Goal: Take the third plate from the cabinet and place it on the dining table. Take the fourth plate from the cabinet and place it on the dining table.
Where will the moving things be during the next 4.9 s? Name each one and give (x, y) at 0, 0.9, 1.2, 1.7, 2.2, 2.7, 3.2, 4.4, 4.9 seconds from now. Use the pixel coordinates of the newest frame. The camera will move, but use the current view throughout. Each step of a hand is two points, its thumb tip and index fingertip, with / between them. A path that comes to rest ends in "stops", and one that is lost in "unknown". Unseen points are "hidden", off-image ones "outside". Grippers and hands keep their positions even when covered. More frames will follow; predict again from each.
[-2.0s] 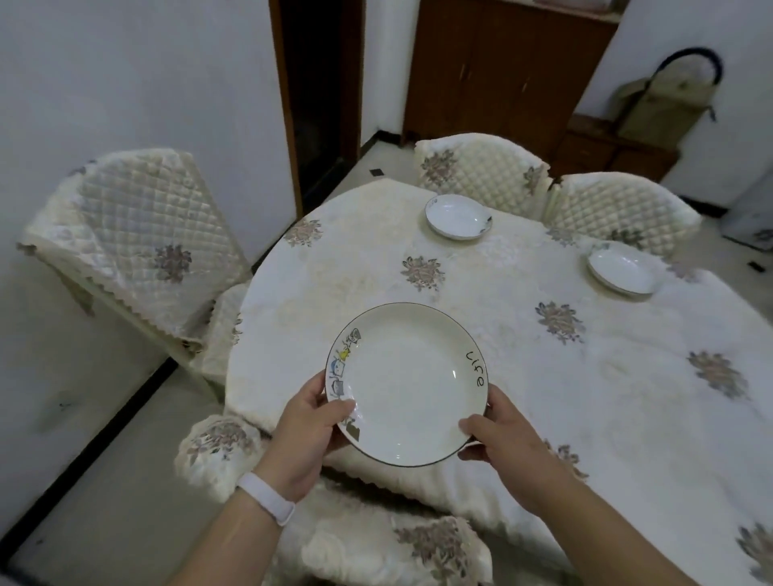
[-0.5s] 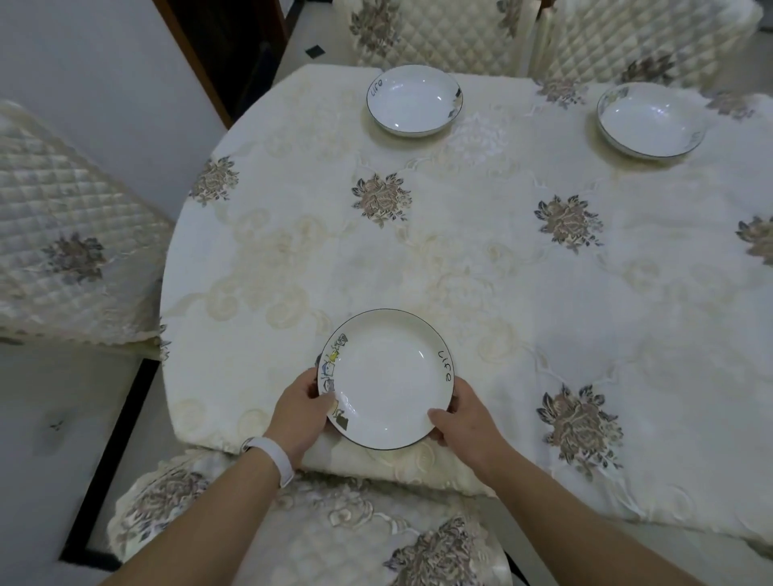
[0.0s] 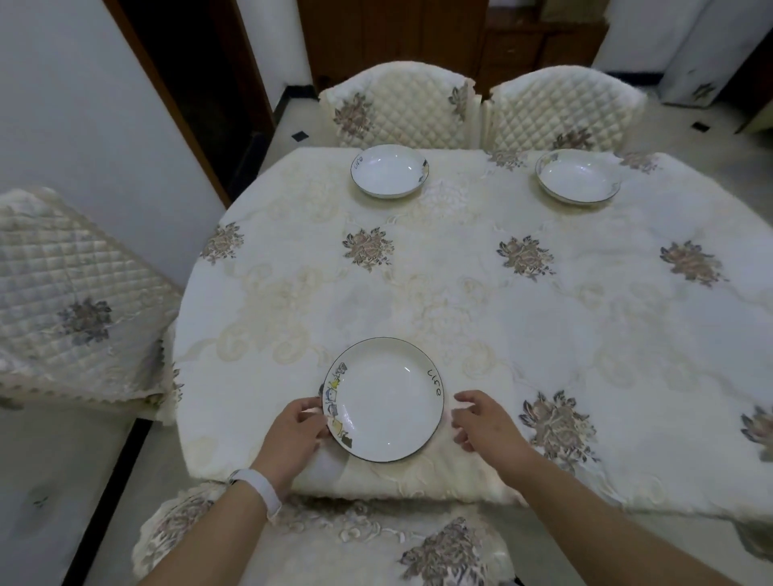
left hand: (323, 418)/(324, 404) (655, 475)/(634, 419) outside outside outside outside outside outside outside
right hand: (456, 414)/(454, 400) outside outside outside outside outside outside outside outside

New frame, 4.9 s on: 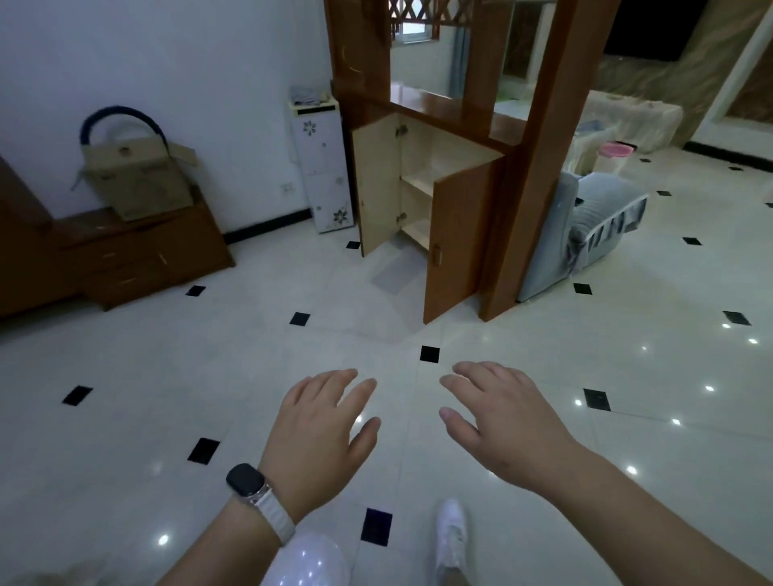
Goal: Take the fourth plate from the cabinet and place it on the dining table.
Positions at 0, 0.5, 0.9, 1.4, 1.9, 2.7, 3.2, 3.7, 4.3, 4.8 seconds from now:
left hand: (372, 422)/(366, 389) (403, 269)/(392, 259) (405, 234)/(397, 225) (375, 193)/(371, 190) (342, 161)/(342, 159) (353, 134)/(353, 135) (382, 122)/(383, 123) (405, 124)/(411, 124) (423, 136)/(430, 139) (450, 165)/(455, 172)
right hand: (447, 410)/(448, 392) (447, 260)/(445, 258) (442, 230)/(441, 230) (413, 190)/(414, 192) (371, 151)/(374, 158) (384, 139)/(386, 143) (408, 119)/(412, 127) (422, 120)/(431, 129) (434, 137)/(443, 146) (458, 172)/(465, 182)

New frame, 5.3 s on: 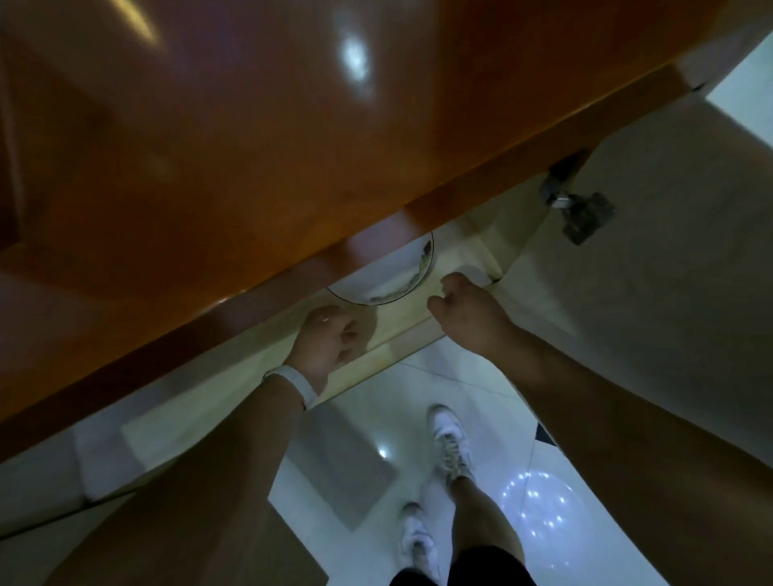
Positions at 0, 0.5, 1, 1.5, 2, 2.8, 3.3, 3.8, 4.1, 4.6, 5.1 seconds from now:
white plate with cartoon print: (380, 262) (375, 251) (380, 255) (401, 300) (428, 463) hidden hidden hidden hidden hidden hidden
left hand: (348, 316)/(352, 312) (357, 296)/(352, 286) (365, 304)/(346, 281) (379, 353)/(353, 323) (368, 550)/(344, 468) unknown
right hand: (433, 300)/(444, 286) (415, 274)/(419, 260) (421, 279)/(423, 259) (451, 340)/(455, 311) (516, 550)/(527, 472) unknown

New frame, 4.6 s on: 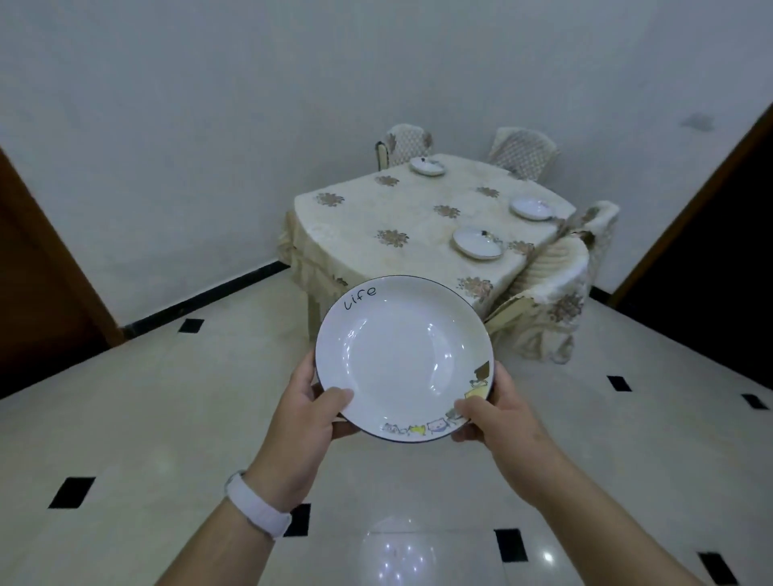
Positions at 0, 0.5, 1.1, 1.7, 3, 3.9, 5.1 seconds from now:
white plate with cartoon print: (405, 358) (438, 324) (421, 238) (368, 206) (310, 156) (365, 175) (368, 183)
left hand: (347, 393)/(349, 344) (391, 343)/(399, 307) (393, 252)/(391, 229) (344, 217)/(341, 202) (287, 163)/(291, 150) (344, 177)/(351, 172) (350, 181)/(352, 182)
right hand: (456, 408)/(453, 369) (472, 369)/(475, 339) (446, 266)/(446, 248) (394, 227)/(392, 211) (325, 172)/(326, 163) (368, 186)/(377, 182) (372, 189)/(383, 194)

